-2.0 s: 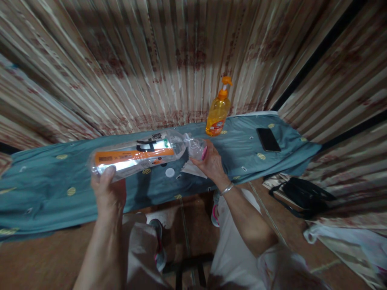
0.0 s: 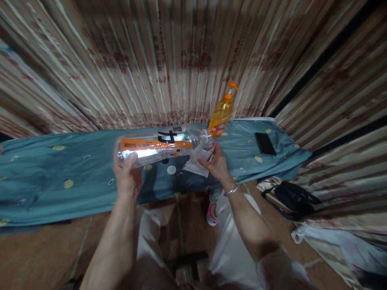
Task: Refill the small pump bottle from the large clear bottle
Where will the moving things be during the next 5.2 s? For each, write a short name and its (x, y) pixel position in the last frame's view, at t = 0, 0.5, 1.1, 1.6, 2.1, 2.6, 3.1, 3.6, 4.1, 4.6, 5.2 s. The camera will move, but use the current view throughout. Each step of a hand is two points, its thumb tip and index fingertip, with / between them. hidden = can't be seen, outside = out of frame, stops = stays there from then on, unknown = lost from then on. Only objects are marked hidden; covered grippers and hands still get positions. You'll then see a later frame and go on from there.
large clear bottle with orange label: (157, 147) (154, 148) (148, 148) stops
left hand: (139, 153)/(127, 137) (137, 154)/(124, 138) (134, 155)/(120, 137) (134, 155)/(117, 137) (132, 156)/(119, 140) stops

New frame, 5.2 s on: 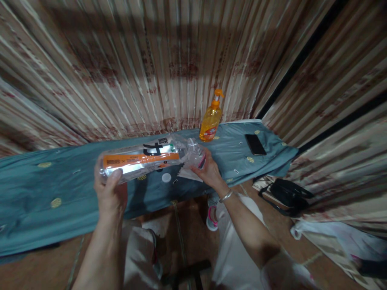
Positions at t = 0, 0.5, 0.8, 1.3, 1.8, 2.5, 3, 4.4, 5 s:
large clear bottle with orange label: (142, 159) (141, 159) (142, 159) (140, 160) (138, 159) (135, 160) stops
left hand: (125, 169)/(113, 154) (125, 170)/(112, 154) (124, 170)/(113, 156) (122, 170)/(112, 158) (120, 169)/(108, 158) (118, 170)/(105, 157) (118, 169)/(102, 155) (117, 170)/(101, 154) (116, 171)/(98, 154)

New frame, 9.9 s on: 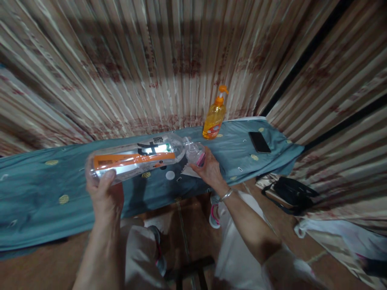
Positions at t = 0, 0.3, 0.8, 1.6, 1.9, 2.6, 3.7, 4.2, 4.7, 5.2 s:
left hand: (120, 170)/(102, 154) (120, 170)/(103, 155) (118, 169)/(103, 157) (122, 170)/(104, 153) (122, 170)/(103, 155) (122, 170)/(103, 153) (117, 170)/(102, 156) (122, 172)/(103, 156) (124, 172)/(106, 153) (129, 175)/(105, 151)

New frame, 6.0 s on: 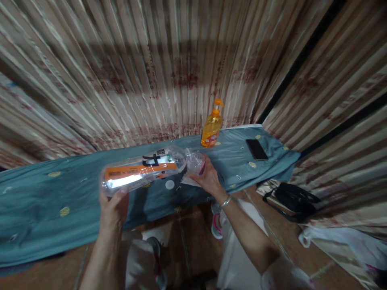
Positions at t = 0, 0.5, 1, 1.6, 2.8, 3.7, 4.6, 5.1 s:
large clear bottle with orange label: (144, 170) (144, 165) (143, 153) (149, 157) (141, 166) (139, 165) (137, 165) (136, 164)
small clear bottle with pink label: (196, 162) (196, 156) (192, 145) (195, 153) (193, 158) stops
left hand: (130, 183)/(115, 164) (131, 181)/(115, 163) (128, 167)/(113, 149) (136, 167)/(126, 157) (128, 176)/(113, 163) (128, 176)/(115, 165) (125, 174)/(112, 162) (128, 173)/(114, 166)
right hand: (188, 174)/(200, 153) (190, 167)/(199, 149) (187, 158)/(195, 141) (189, 164)/(197, 147) (187, 167)/(196, 150) stops

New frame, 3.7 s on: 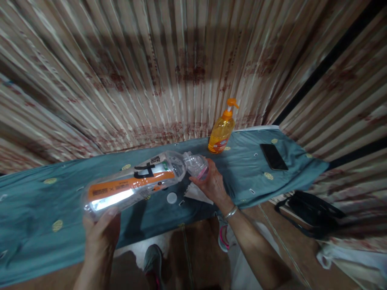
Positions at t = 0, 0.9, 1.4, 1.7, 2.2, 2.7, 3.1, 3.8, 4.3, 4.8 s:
left hand: (119, 201)/(106, 183) (115, 200)/(100, 182) (117, 201)/(104, 186) (117, 201)/(103, 189) (113, 201)/(104, 192) (117, 200)/(103, 187) (119, 198)/(104, 187) (119, 197)/(105, 187) (118, 197)/(101, 181) (120, 196)/(105, 185)

